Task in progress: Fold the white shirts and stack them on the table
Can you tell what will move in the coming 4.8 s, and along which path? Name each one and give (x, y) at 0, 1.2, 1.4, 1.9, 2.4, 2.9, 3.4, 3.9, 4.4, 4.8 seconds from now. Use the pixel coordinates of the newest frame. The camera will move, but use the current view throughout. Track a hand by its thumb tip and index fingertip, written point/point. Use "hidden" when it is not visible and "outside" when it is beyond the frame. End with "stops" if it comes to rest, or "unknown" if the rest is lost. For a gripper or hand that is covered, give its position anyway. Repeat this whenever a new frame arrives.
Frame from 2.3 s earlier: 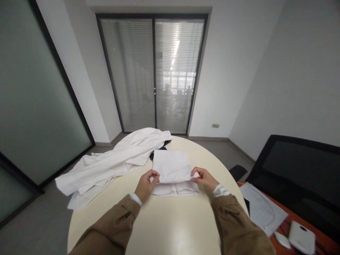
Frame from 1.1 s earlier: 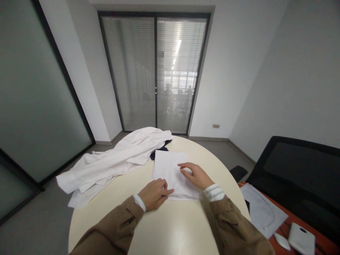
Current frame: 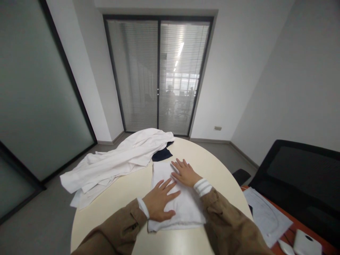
folded white shirt: (175, 193) (174, 195) (175, 195) (176, 193) (176, 194) (176, 202) (177, 201) (177, 200) (173, 192) (177, 186)
left hand: (173, 216)/(181, 193) (160, 170)/(156, 160) (161, 170)/(155, 161) (160, 169)/(157, 160) (155, 161)/(155, 157) (157, 165)/(157, 162) (154, 165)/(155, 165) (158, 165)/(154, 162) (157, 163)/(153, 159) (161, 175)/(160, 167)
right hand: (173, 175)/(173, 164) (183, 170)/(186, 162) (186, 169)/(187, 161) (191, 162)/(190, 160) (191, 162)/(189, 158) (186, 168)/(184, 164) (190, 164)/(190, 165) (189, 163)/(188, 161) (186, 173)/(183, 165) (187, 170)/(187, 161)

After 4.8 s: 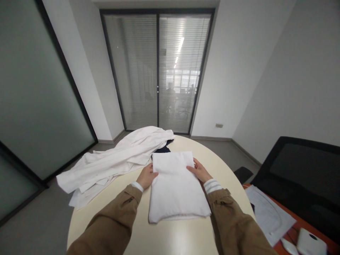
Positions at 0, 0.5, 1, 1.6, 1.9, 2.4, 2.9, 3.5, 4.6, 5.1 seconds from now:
folded white shirt: (176, 185) (176, 182) (175, 181) (175, 181) (176, 183) (175, 180) (177, 175) (172, 174) stops
left hand: (160, 174)/(159, 165) (161, 175)/(162, 168) (160, 173)/(160, 171) (157, 167)/(158, 164) (157, 169)/(158, 168) (152, 168)/(152, 167) (162, 175)/(160, 164) (162, 174)/(165, 173) (164, 178)/(168, 168) (165, 174)/(166, 167)
right hand: (187, 168)/(186, 160) (187, 172)/(185, 168) (188, 174)/(185, 168) (189, 171)/(187, 165) (190, 173)/(188, 169) (189, 170)/(191, 170) (192, 165)/(193, 164) (178, 183)/(174, 171) (172, 178)/(179, 164) (169, 182)/(168, 169)

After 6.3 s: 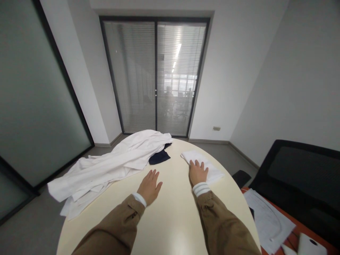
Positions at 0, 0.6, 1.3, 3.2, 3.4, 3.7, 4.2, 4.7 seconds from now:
folded white shirt: (202, 166) (204, 161) (214, 174) stops
white long-sleeved shirt: (118, 158) (118, 158) (123, 157) (141, 172) (142, 173) (143, 175) (144, 177) (146, 179)
left hand: (161, 182)/(159, 173) (155, 175)/(155, 167) (141, 169)/(148, 165) (167, 202)/(166, 193) (156, 196)/(161, 195) (171, 204)/(177, 200) (167, 207)/(166, 207) (171, 238)/(174, 212)
right hand: (193, 167)/(191, 161) (194, 161)/(196, 154) (181, 172)/(180, 164) unknown

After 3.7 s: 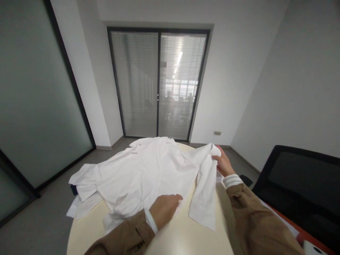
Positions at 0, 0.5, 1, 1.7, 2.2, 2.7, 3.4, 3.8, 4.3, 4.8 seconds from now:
white long-sleeved shirt: (150, 176) (151, 178) (153, 180) (156, 185) (157, 193) (159, 196) (162, 197) (162, 197) (160, 194) (159, 192)
left hand: (176, 205)/(181, 201) (173, 208)/(171, 208) (177, 237)/(179, 213) (190, 249)/(190, 247) outside/(199, 244) (139, 169)/(142, 165) (130, 162)/(130, 165) (145, 169)/(145, 167) (131, 156)/(131, 157) (135, 161)/(135, 160)
right hand: (211, 157)/(215, 146) (188, 186)/(183, 177) (193, 193)/(190, 194) (196, 192)/(193, 196) (197, 223)/(185, 188) (180, 215)/(178, 183) outside/(177, 204) (177, 197)/(176, 191) (182, 189)/(178, 188) (178, 189)/(176, 189)

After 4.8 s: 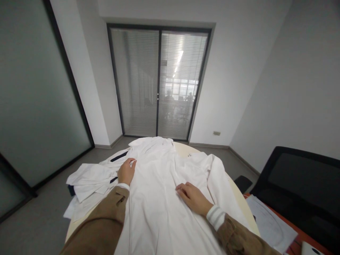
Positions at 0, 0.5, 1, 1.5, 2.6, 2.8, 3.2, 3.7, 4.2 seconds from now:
white long-sleeved shirt: (159, 194) (157, 192) (157, 194) (158, 194) (157, 188) (156, 186) (154, 185) (158, 186) (162, 192)
right hand: (179, 190)/(177, 191) (160, 182)/(166, 189) (161, 201)/(165, 198) (174, 188)/(176, 185) (163, 155)/(163, 158) (158, 151)/(159, 153) (152, 145)/(154, 138) (167, 160)/(168, 159) (199, 200)/(202, 198)

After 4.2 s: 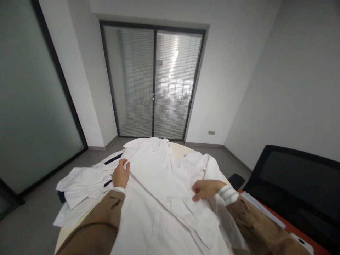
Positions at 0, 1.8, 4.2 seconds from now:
left hand: (129, 162)/(127, 161) (166, 207)/(171, 191) (141, 192)/(136, 202)
right hand: (195, 201)/(198, 199) (235, 156)/(233, 156) (195, 161)/(194, 157)

